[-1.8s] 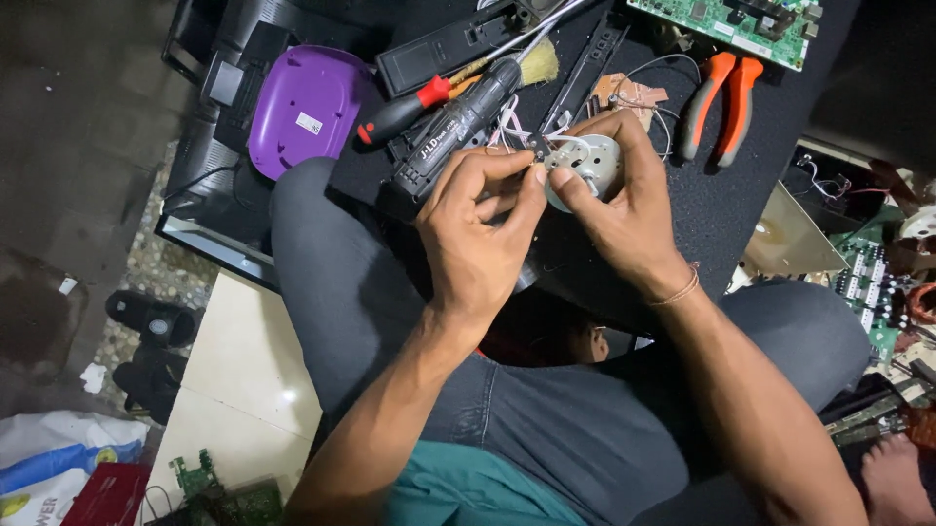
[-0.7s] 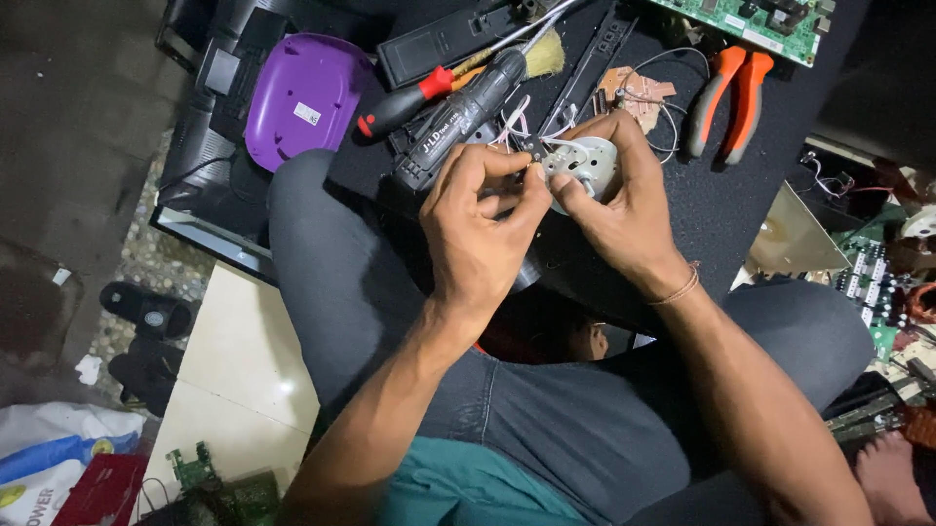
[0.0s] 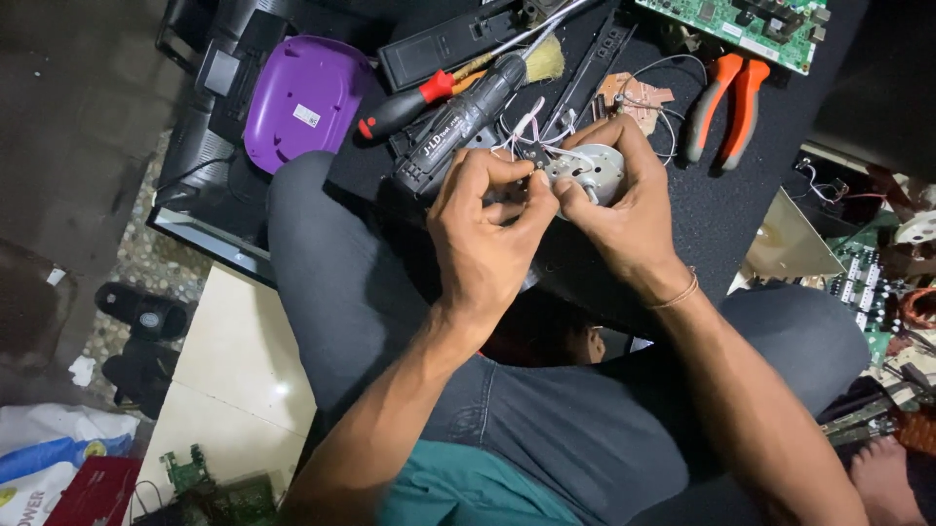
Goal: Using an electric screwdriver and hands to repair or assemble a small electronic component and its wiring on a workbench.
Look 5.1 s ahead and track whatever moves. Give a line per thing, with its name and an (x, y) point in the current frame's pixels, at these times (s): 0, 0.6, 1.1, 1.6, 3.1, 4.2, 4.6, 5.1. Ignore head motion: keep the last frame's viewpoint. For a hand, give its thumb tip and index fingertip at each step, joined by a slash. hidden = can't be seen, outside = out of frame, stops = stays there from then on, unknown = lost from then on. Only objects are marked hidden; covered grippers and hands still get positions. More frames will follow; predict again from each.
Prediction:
round silver metal timer with white wires: (589, 174) (588, 175) (587, 175) (580, 179) (605, 158) (636, 152) stops
left hand: (537, 174)/(528, 172) (537, 174)/(526, 175) (536, 174)/(528, 175) (529, 181)/(520, 179) (545, 167)/(546, 145) (598, 145)/(603, 136) (593, 141)/(600, 143) (585, 137)/(606, 132)
right hand: (556, 182)/(575, 160) (558, 182)/(574, 161) (560, 183)/(572, 157) (554, 184)/(568, 162) (583, 153)/(601, 139) (613, 143)/(633, 136) stops

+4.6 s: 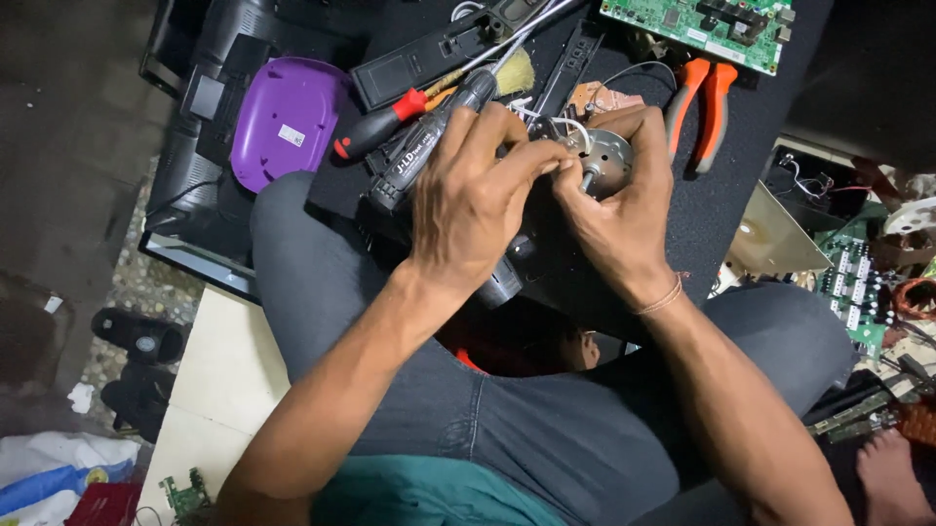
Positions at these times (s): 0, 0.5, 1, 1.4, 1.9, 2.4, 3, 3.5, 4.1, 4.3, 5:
round silver metal timer with white wires: (598, 162) (596, 159) (587, 159) (580, 162) (578, 162) (581, 158) (579, 160) (574, 163) stops
left hand: (555, 148)/(561, 149) (548, 144)/(566, 139) (543, 148)/(554, 143) (540, 156)/(548, 144) (543, 159)/(549, 149) (546, 153)/(553, 146) (537, 154)/(543, 152) (534, 156)/(534, 157) (535, 153)/(545, 150) (531, 156)/(542, 151) (530, 156)/(533, 156)
right hand: (575, 156)/(592, 143) (573, 150)/(591, 139) (559, 154)/(580, 140) (547, 155)/(574, 145) (543, 156)/(570, 145) (547, 159)/(572, 139) (539, 161)/(569, 141) (543, 161)/(565, 142) (542, 160)/(573, 148) (539, 163)/(568, 151) (536, 167)/(566, 155)

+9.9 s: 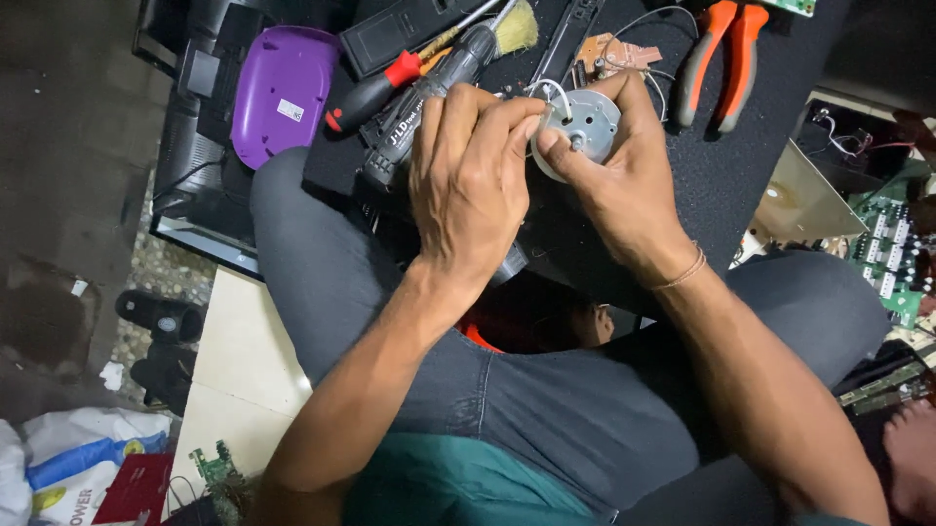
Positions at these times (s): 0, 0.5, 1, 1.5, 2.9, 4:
left hand: (534, 114)/(539, 107) (542, 109)/(549, 101) (545, 114)/(547, 108) (542, 112)/(549, 102) (543, 124)/(545, 87) (536, 132)/(536, 112)

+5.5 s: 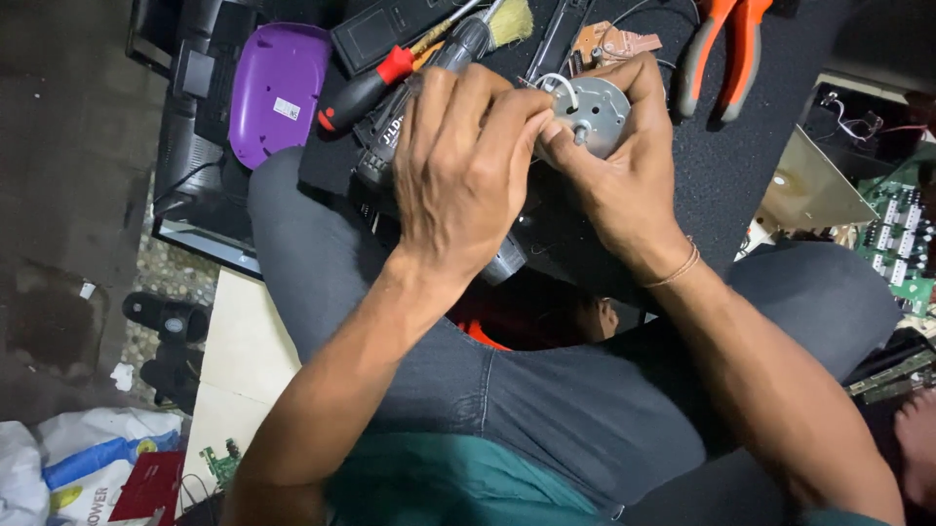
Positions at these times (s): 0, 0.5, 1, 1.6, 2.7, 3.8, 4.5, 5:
left hand: (546, 102)/(539, 105) (558, 85)/(548, 102) (548, 86)/(543, 102) (546, 84)/(549, 105) (555, 79)/(555, 83) (551, 95)/(552, 106) (568, 96)/(572, 83) (565, 90)/(569, 91)
right hand: (547, 118)/(584, 98) (556, 113)/(595, 96) (562, 119)/(611, 106) (572, 112)/(608, 101) (570, 111)/(614, 104) (569, 120)/(607, 103) (576, 111)/(613, 97) (570, 113)/(610, 100)

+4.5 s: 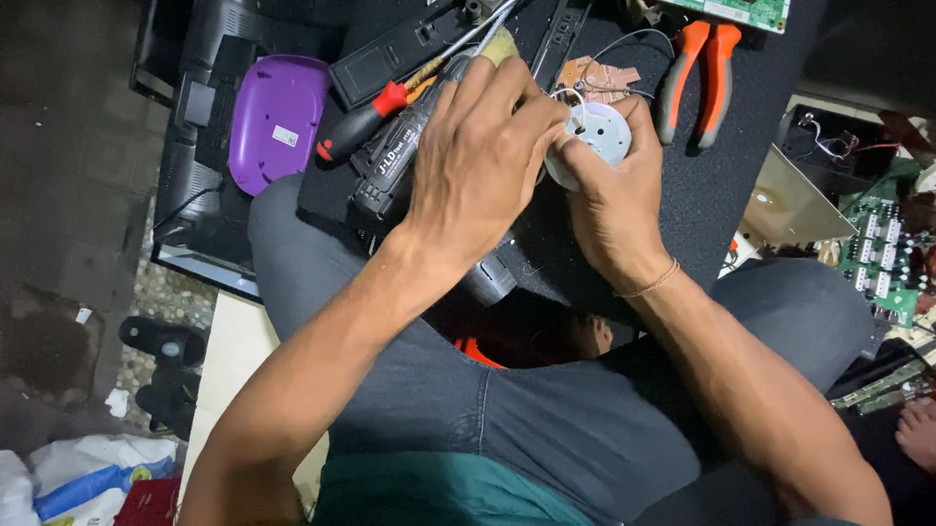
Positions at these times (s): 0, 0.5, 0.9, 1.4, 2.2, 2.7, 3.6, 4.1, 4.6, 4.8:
left hand: (551, 126)/(554, 114) (548, 120)/(551, 121) (539, 117)/(537, 129) (549, 126)/(541, 128) (539, 133)/(545, 119) (530, 132)/(540, 126) (538, 136)/(533, 136) (530, 136)/(534, 134) (523, 130)/(534, 127) (523, 131)/(527, 132)
right hand: (560, 138)/(595, 124) (554, 140)/(592, 128) (554, 143)/(590, 130) (549, 137)/(587, 129) (546, 141)/(583, 133) (544, 142)/(582, 133) (543, 147)/(580, 135) (539, 144)/(576, 131) (539, 143)/(577, 132) (542, 152)/(575, 131)

